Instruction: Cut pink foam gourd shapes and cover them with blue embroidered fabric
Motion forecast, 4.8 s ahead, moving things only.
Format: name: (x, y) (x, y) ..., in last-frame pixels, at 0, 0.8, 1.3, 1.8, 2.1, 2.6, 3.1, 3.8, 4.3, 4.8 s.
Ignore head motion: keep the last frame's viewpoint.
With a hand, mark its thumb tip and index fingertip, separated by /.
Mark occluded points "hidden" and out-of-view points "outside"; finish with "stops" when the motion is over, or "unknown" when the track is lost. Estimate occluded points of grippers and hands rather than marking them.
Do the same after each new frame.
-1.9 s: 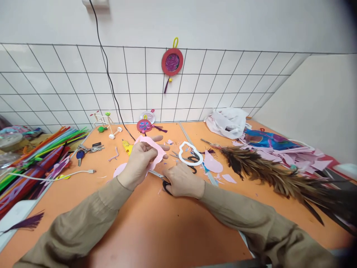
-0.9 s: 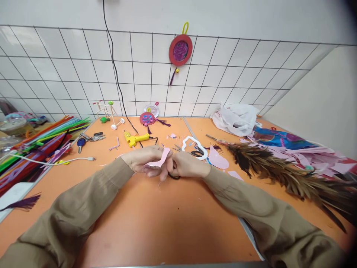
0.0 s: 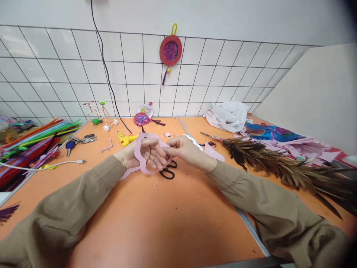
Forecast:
pink foam gourd outline: (151, 153) (157, 149) (156, 153) (154, 157) (157, 154) (157, 156) (154, 156) (151, 153) (151, 151) (149, 148)
left hand: (161, 140)/(163, 157) (154, 127)/(158, 135) (162, 136)/(161, 143) (168, 147)/(164, 153) (166, 147)/(163, 151) (162, 152)/(161, 152) (155, 151)/(149, 156) (150, 145)/(145, 151) (147, 142)/(143, 147) (140, 132)/(142, 136)
right hand: (158, 150)/(166, 157) (164, 139)/(166, 148) (160, 145)/(168, 152) (162, 142)/(164, 144) (166, 140)/(170, 145) (167, 137)/(172, 143) (179, 123)/(170, 141) (167, 134)/(169, 143) (167, 136)/(171, 142) (165, 142)/(168, 146)

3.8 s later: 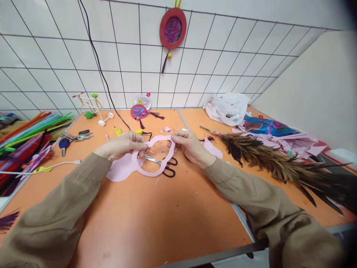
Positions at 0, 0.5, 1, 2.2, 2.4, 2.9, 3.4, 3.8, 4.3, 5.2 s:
pink foam gourd outline: (153, 155) (152, 152) (150, 147) (151, 139) (158, 140) (139, 152) (139, 170) (141, 171) (149, 179) (146, 135)
black-handled scissors: (163, 164) (163, 164) (163, 164) (163, 164) (163, 164) (166, 163) (169, 161) (171, 161) (174, 155) (170, 142)
left hand: (152, 147)/(146, 153) (147, 143)/(144, 148) (138, 129)/(141, 135) (157, 143)/(155, 147) (161, 147)/(158, 152) (163, 150)/(160, 153) (157, 151)/(158, 153) (159, 153)/(159, 155) (157, 154)/(157, 156) (152, 143)/(149, 148)
right hand: (170, 135)/(171, 143) (169, 137)/(172, 142) (166, 142)/(169, 145) (167, 151)/(163, 150) (168, 140)/(163, 140) (167, 177)/(151, 163) unknown

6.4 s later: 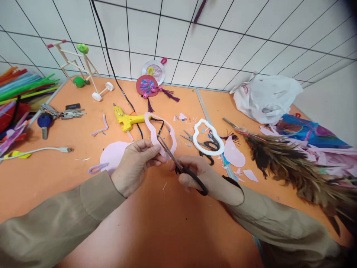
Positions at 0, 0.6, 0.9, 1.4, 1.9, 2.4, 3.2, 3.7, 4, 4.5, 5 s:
left hand: (165, 146)/(161, 153) (165, 146)/(164, 156) (166, 147)/(164, 156) (165, 145)/(161, 153) (165, 146)/(161, 152) (166, 147)/(160, 152) (166, 147)/(163, 157) (166, 149)/(163, 159) (167, 150)/(164, 160) (166, 152)/(163, 160) (165, 146)/(157, 154)

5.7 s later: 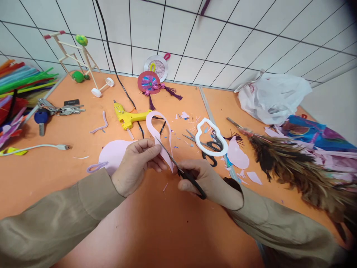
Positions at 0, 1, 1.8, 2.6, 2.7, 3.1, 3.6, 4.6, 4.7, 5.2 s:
pink foam gourd outline: (160, 138) (159, 139) (165, 139) (163, 140) (162, 140) (160, 140) (162, 139) (170, 137) (170, 135) (171, 138)
black-handled scissors: (178, 167) (178, 168) (178, 168) (177, 169) (177, 169) (180, 169) (179, 167) (184, 161) stops
left hand: (168, 145)/(159, 157) (167, 145)/(157, 153) (169, 149)/(161, 156) (168, 150)/(159, 156) (169, 150)/(160, 156) (169, 150)/(158, 155) (170, 151)/(159, 156) (169, 148)/(160, 153) (169, 148)/(160, 153) (169, 151)/(159, 148)
right hand: (175, 188)/(175, 180) (171, 190)/(175, 179) (173, 187)/(173, 179) (168, 188)/(173, 178) (169, 188)/(174, 179) (178, 188)/(176, 180) (173, 187)/(174, 177) (178, 175)/(174, 169) (178, 174)/(174, 168) (176, 175)/(174, 169)

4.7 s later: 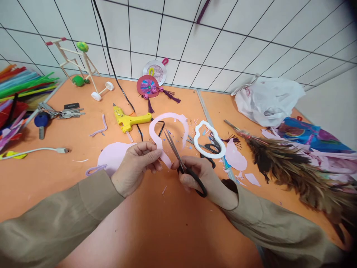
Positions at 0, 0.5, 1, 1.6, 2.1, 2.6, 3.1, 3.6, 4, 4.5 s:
pink foam gourd outline: (168, 138) (170, 141) (159, 139) (156, 135) (158, 136) (157, 135) (158, 135) stops
left hand: (168, 150)/(159, 156) (167, 153)/(158, 151) (164, 151)/(157, 154) (163, 144)/(155, 148) (166, 147)/(159, 152) (167, 150)/(162, 153) stops
right hand: (177, 176)/(173, 170) (174, 178)/(172, 172) (172, 181)/(172, 172) (178, 183)/(173, 175) (167, 186)/(172, 173) (168, 176)/(170, 161) (169, 174)/(170, 162) (169, 174)/(171, 164) (169, 175)/(171, 165) (168, 176)/(168, 167)

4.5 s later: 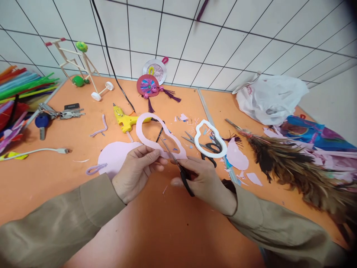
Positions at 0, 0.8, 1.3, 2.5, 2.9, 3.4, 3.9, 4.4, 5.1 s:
pink foam gourd outline: (160, 137) (157, 140) (159, 137) (164, 141) stops
black-handled scissors: (180, 167) (192, 169) (194, 166) (180, 172) stops
left hand: (166, 150)/(162, 155) (161, 144)/(153, 148) (162, 148)/(153, 147) (166, 149)/(158, 154) (167, 152)/(159, 155) (167, 154)/(162, 163) (168, 159)/(164, 164) (169, 159)/(164, 165) (166, 157)/(162, 164)
right hand: (168, 176)/(168, 166) (195, 196)/(175, 173) (198, 189)/(178, 171) (178, 191)/(172, 182) (178, 190)/(172, 184) (179, 191)/(174, 186) (178, 192)/(173, 186) (179, 191)/(173, 187) (179, 191)/(176, 185)

